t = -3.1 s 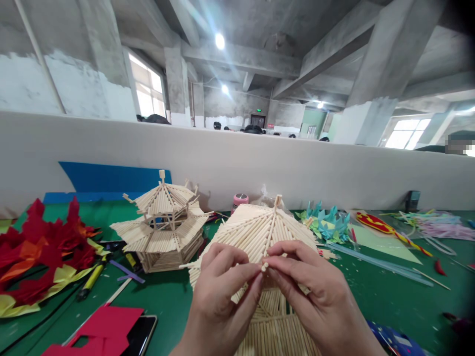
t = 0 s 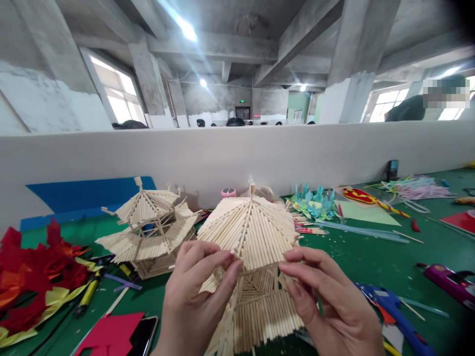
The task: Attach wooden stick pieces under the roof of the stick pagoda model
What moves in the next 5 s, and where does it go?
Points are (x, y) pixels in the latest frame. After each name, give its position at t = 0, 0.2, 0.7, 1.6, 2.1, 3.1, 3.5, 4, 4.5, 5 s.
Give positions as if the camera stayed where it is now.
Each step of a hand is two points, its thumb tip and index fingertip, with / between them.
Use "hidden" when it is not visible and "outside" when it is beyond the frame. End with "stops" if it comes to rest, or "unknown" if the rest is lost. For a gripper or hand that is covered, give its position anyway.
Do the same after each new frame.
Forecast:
left hand: (237, 266)/(236, 261) (236, 264)/(236, 260) (235, 265)/(238, 263) (232, 269)/(238, 263) (217, 274)/(224, 259) (213, 278)/(216, 279) (236, 265)/(233, 256) (236, 261)/(236, 259) (235, 261)/(238, 259) (233, 265)/(234, 262)
right hand: (294, 287)/(283, 275) (291, 287)/(281, 276) (249, 268)/(227, 250) (241, 260)/(229, 224) (244, 260)/(231, 226) (294, 300)/(283, 277) (281, 306)/(271, 288) (272, 306)/(261, 285) (257, 311)/(248, 302) (253, 318)/(246, 299)

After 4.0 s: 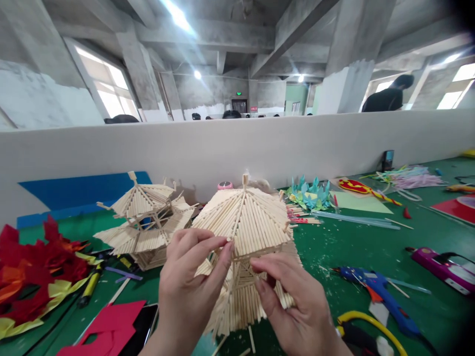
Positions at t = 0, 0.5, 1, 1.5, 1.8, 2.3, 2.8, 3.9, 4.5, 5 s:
left hand: (228, 247)/(227, 245) (227, 248)/(229, 246) (225, 252)/(226, 249) (227, 251)/(227, 249) (227, 250)/(227, 249) (227, 251)/(228, 249) (227, 252)/(228, 249) (228, 256)/(224, 243) (211, 273)/(210, 266) (212, 278)/(209, 275)
right hand: (262, 287)/(251, 268) (248, 292)/(239, 284) (244, 298)/(237, 282) (245, 296)/(237, 284) (245, 296)/(237, 285) (245, 295)/(237, 286) (244, 296)/(236, 286) (245, 296)/(237, 287) (259, 292)/(260, 288) (268, 294)/(265, 294)

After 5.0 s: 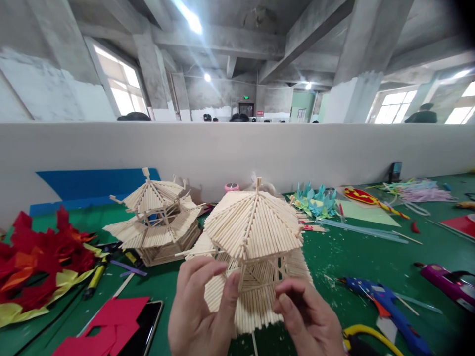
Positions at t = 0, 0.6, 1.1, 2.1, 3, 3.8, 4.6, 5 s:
left hand: (227, 278)/(225, 274) (240, 247)/(241, 243) (241, 246)/(244, 245) stops
right hand: (282, 298)/(277, 297) (286, 285)/(282, 280) (282, 285)/(280, 275) (264, 287)/(256, 266) (267, 279)/(255, 256) (283, 296)/(252, 256) (280, 290)/(255, 256) (277, 291)/(253, 257)

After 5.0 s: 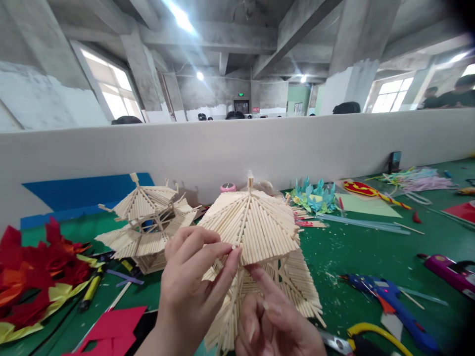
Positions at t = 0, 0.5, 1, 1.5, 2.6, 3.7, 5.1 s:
large wooden stick pagoda model: (249, 259) (249, 259) (249, 259) (249, 259) (249, 259) (249, 259) (255, 268)
short wooden stick piece: (235, 247) (237, 250) (235, 250) (235, 250) (235, 250) (248, 247) (248, 247)
left hand: (233, 255)/(234, 257) (233, 260)/(232, 253) (233, 256)/(235, 259) (232, 254)/(233, 257) (233, 254)/(235, 258) (154, 278)/(162, 270) (166, 288)/(183, 283)
right hand: (269, 305)/(245, 265) (269, 305)/(244, 266) (271, 307)/(244, 267) (268, 304)/(240, 265) (269, 305)/(240, 265) (343, 335)/(346, 305) (322, 268)/(317, 251)

